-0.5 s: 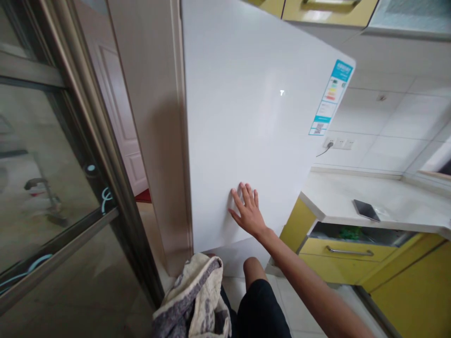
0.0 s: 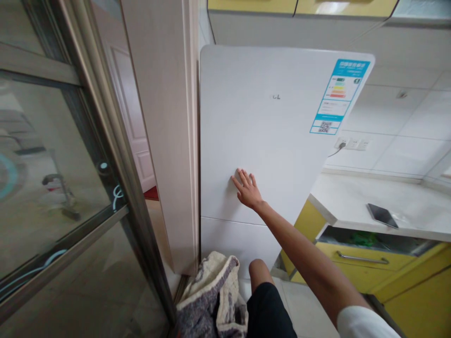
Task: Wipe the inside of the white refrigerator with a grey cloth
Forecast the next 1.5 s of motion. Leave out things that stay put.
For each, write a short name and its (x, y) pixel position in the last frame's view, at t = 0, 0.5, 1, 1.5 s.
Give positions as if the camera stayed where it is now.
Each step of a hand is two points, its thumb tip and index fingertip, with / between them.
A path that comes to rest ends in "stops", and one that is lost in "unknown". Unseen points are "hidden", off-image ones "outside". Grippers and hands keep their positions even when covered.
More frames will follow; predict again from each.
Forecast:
grey and cream patterned cloth: hidden (224, 285) (251, 234) (299, 221)
right hand: (241, 194)/(232, 178) (234, 203)/(232, 184) (264, 263)/(260, 219) (301, 229)/(304, 208)

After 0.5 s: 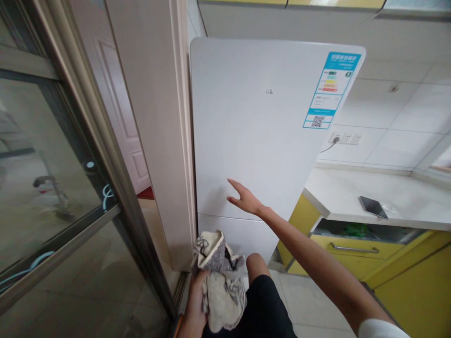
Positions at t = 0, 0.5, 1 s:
grey and cream patterned cloth: (220, 280) (245, 229) (293, 216)
left hand: (212, 265)/(212, 260) (250, 224)/(238, 216) (276, 208)/(279, 199)
right hand: (229, 199)/(227, 181) (258, 257)/(254, 215) (295, 223)/(298, 203)

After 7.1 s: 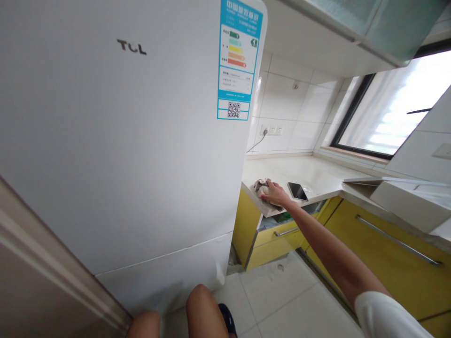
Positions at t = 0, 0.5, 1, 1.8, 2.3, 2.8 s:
grey and cream patterned cloth: (265, 192) (263, 189) (247, 222) outside outside outside
white refrigerator door: (141, 127) (141, 127) (141, 127) (141, 127) (141, 127) (181, 137)
right hand: (260, 195)/(267, 181) (269, 197)/(268, 185) (260, 230)/(257, 211) outside outside (51, 247)/(61, 240)

